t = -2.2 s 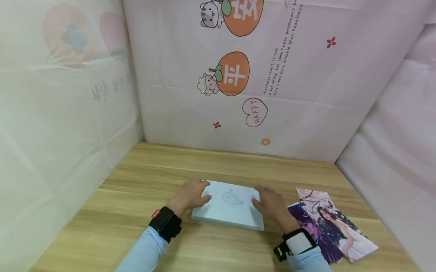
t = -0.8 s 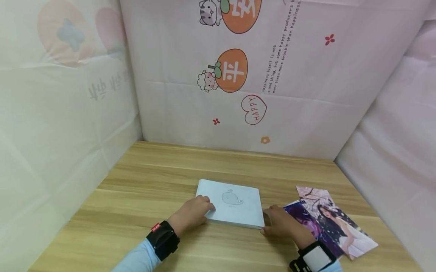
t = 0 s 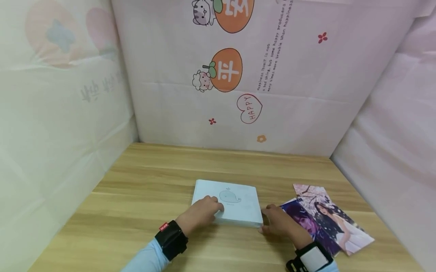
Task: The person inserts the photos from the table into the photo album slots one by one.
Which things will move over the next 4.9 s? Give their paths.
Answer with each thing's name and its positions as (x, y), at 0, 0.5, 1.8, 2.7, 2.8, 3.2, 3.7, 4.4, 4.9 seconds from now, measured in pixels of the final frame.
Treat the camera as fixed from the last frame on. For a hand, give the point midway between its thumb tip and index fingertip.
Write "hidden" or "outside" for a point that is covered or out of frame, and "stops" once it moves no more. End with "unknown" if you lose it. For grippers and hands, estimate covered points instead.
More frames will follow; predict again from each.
light blue photo album: (228, 202) (227, 202) (218, 199) (199, 196) (197, 196) (195, 198) stops
left hand: (222, 215) (224, 211) (194, 164) (148, 169) (145, 171) (144, 194) (152, 196) (162, 208) (162, 209)
right hand: (265, 222) (265, 224) (265, 222) (265, 221) (265, 221) (265, 221) (264, 221) (265, 223) (271, 212)

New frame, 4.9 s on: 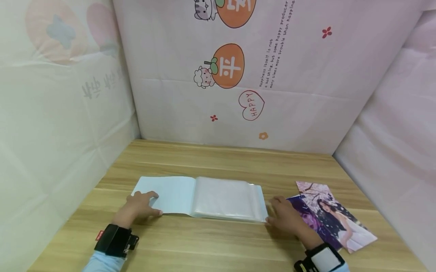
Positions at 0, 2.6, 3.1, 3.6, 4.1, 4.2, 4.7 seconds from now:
photo of woman in white dress: (345, 224) hidden hidden hidden (311, 192) (304, 189) (270, 191)
left hand: (164, 206) (163, 206) (163, 205) (165, 204) (177, 197) (180, 196) (193, 195)

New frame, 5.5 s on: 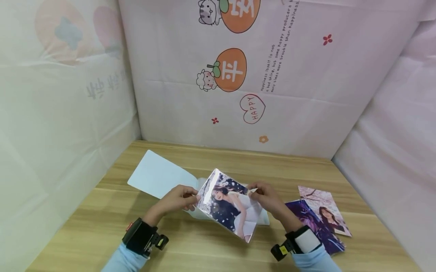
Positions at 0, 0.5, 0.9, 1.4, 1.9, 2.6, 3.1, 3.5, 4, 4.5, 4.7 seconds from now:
photo of woman in white dress: (229, 205) (224, 205) (220, 202) (214, 200) (210, 198) (177, 189) (171, 186) (175, 187) stops
left hand: (204, 198) (200, 199) (197, 196) (192, 197) (187, 196) (155, 187) (149, 185) (153, 186) stops
right hand: (254, 192) (248, 193) (255, 191) (263, 208) (261, 212) stops

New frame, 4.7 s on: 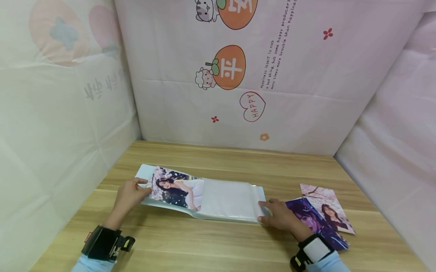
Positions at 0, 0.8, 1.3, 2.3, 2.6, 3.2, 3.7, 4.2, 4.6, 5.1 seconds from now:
photo of woman in white dress: (178, 189) (183, 191) (191, 193) (201, 195) (205, 196) (214, 198) (222, 199) (225, 198) stops
left hand: (153, 186) (158, 188) (166, 189) (176, 193) (182, 195) (189, 197) (197, 198) (200, 200) (200, 200) (207, 205)

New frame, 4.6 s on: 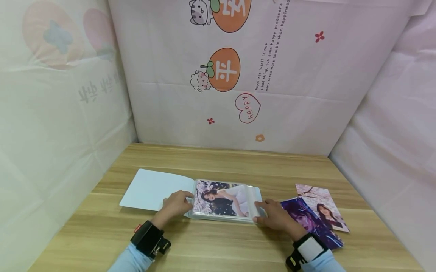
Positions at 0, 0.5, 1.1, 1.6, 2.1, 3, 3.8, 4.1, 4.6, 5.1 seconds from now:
photo of woman in white dress: (222, 199) (222, 200) (215, 205) (217, 202) (209, 181) (183, 174) (175, 176) (173, 178) (171, 179) (165, 185)
left hand: (196, 202) (204, 207) (202, 212) (202, 209) (201, 197) (184, 183) (167, 173) (158, 169) (153, 172) (142, 182)

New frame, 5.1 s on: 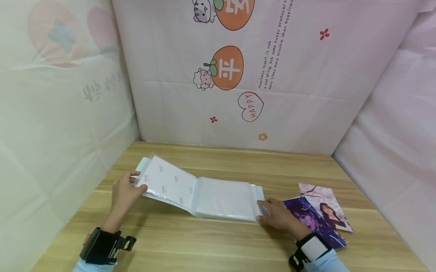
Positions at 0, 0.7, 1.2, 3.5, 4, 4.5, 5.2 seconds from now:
photo of woman in white dress: (168, 184) (166, 188) (166, 192) stops
purple portrait photo: (315, 223) (315, 223) (315, 223) hidden hidden (305, 219) (307, 212)
left hand: (145, 180) (141, 191) (144, 202) (145, 208) stops

